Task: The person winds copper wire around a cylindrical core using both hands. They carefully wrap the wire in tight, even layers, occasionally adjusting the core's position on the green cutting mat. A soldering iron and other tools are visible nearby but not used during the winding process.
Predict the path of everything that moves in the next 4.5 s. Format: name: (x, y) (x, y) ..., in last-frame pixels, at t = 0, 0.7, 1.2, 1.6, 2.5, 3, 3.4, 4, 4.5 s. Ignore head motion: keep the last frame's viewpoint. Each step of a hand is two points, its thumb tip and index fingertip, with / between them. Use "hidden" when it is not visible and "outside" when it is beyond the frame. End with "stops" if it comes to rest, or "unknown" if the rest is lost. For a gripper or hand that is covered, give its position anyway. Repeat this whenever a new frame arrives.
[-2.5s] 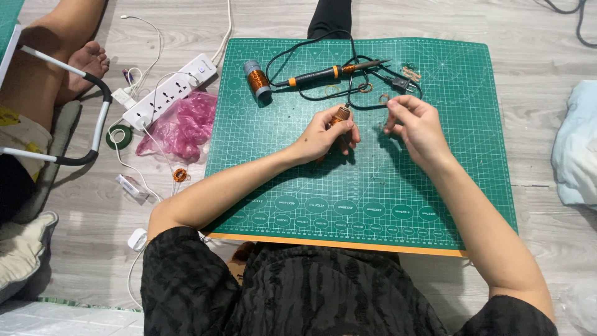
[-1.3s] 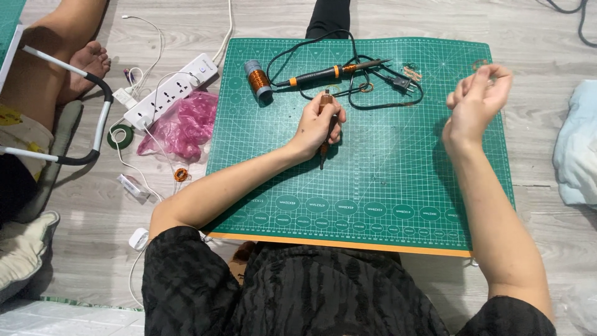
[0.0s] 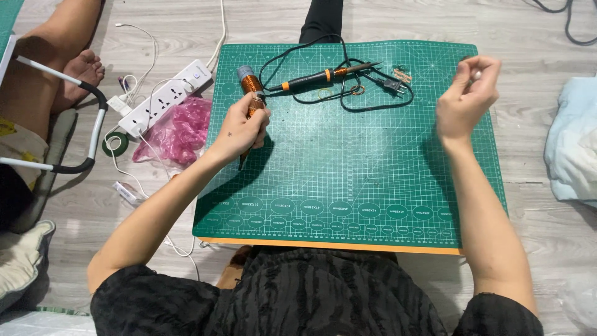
dark cylindrical tool wound with copper wire: (252, 121) (216, 127) (323, 125) (338, 145) (351, 141) (346, 131) (339, 116) (350, 143) (350, 140)
thin copper wire with coiled end: (465, 60) (468, 84) (469, 100) hidden hidden hidden hidden hidden hidden
left hand: (267, 111)/(262, 114) (228, 109)/(225, 111) (334, 134)/(334, 123) (349, 145)/(348, 141) (356, 146)/(359, 135) (354, 141)/(358, 118) (356, 127)/(347, 105) (359, 152)/(358, 138) (352, 147)/(354, 135)
right hand: (468, 61)/(465, 67) (459, 69)/(458, 71) (374, 111)/(375, 110) (357, 142)/(348, 137) (361, 115)/(358, 114) (358, 124)/(360, 129) (362, 122)/(356, 123) (359, 123)/(359, 122) (362, 116)/(369, 118)

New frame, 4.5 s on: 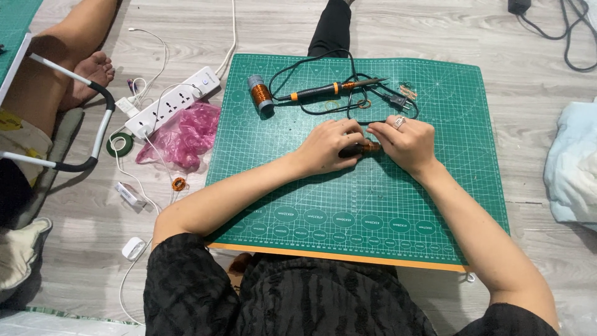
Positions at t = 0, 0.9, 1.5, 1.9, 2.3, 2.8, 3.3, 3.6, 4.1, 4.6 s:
dark cylindrical tool wound with copper wire: (356, 149) (353, 123) (362, 139) (357, 129) (357, 125) (363, 142) (363, 141) (362, 138) (360, 131) (353, 119)
thin copper wire with coiled end: hidden hidden (456, 180) (450, 174) hidden hidden hidden (436, 156) (436, 154) (431, 151)
left hand: (358, 156)/(360, 144) (357, 130)/(362, 113) (364, 148)/(371, 129) (359, 137)/(362, 122) (360, 132)/(366, 116) (363, 146)/(370, 132) (363, 148)/(369, 130) (363, 147)/(368, 125) (359, 138)/(364, 122) (353, 125)/(358, 110)
right hand: (370, 126)/(376, 129) (373, 138)/(364, 137) (375, 122)/(375, 122) (368, 133)/(367, 132) (380, 131)/(367, 130) (375, 128)/(370, 119) (376, 122)/(379, 122) (369, 129)/(374, 130) (368, 132)/(369, 131) (367, 133)/(361, 133)

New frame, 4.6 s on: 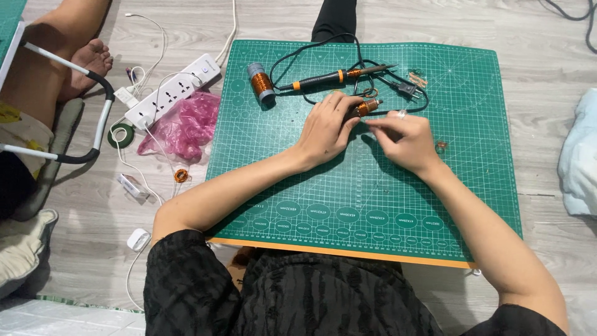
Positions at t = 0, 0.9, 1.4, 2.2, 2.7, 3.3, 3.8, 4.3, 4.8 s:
dark cylindrical tool wound with copper wire: (357, 111) (368, 140) (362, 119) (355, 110) (357, 110) (371, 139) (368, 136) stops
left hand: (358, 117)/(363, 101) (368, 147)/(380, 124) (363, 127)/(366, 99) (357, 117)/(359, 99) (359, 117)/(364, 101) (368, 145)/(379, 134) (371, 148)/(376, 125) (370, 139)/(370, 126) (369, 139)/(371, 125)
right hand: (372, 126)/(366, 126) (384, 113)/(384, 113) (370, 128)/(372, 125) (370, 129)/(369, 128) (371, 132)/(369, 130) (381, 119)/(383, 119) (382, 124)/(384, 125) (371, 121)/(375, 125) (369, 123)/(375, 128)

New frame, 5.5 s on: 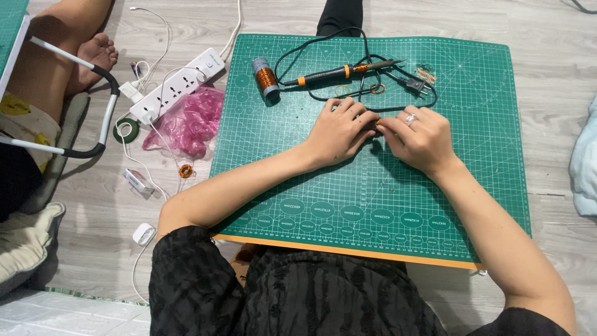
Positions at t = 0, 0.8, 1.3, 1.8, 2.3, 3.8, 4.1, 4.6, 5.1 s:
dark cylindrical tool wound with copper wire: (371, 125) (371, 124) (364, 110) (360, 102) (346, 83) (371, 152) (370, 134) (359, 111) (359, 105)
left hand: (375, 131)/(375, 120) (372, 132)/(369, 122) (364, 119)/(366, 105) (356, 101)/(363, 93) (341, 77)/(348, 80) (381, 164)/(378, 149) (372, 141)/(379, 117) (374, 118)/(372, 97) (364, 105)/(377, 89)
right hand: (381, 124)/(383, 122) (378, 126)/(374, 111) (380, 119)/(376, 118) (386, 121)/(373, 119) (382, 121)/(371, 116) (389, 109)/(387, 112) (383, 122)/(382, 124) (382, 119)/(374, 122) (385, 120)/(379, 123)

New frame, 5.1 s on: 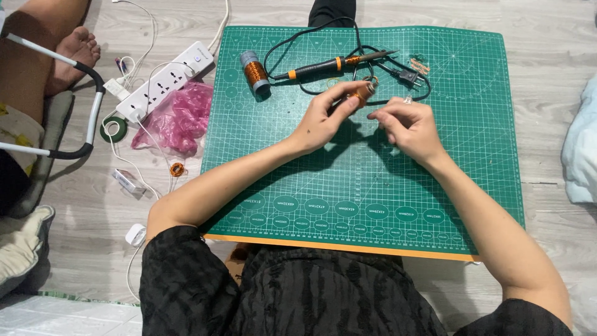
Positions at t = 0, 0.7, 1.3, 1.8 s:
dark cylindrical tool wound with copper wire: (351, 99) (342, 111) (327, 117) (325, 115)
left hand: (356, 99)/(369, 83) (348, 92)/(361, 89) (352, 100)/(341, 100) (344, 96)/(338, 98)
right hand: (378, 114)/(372, 118) (385, 116)/(368, 121) (383, 112)/(382, 108) (408, 88)/(411, 83)

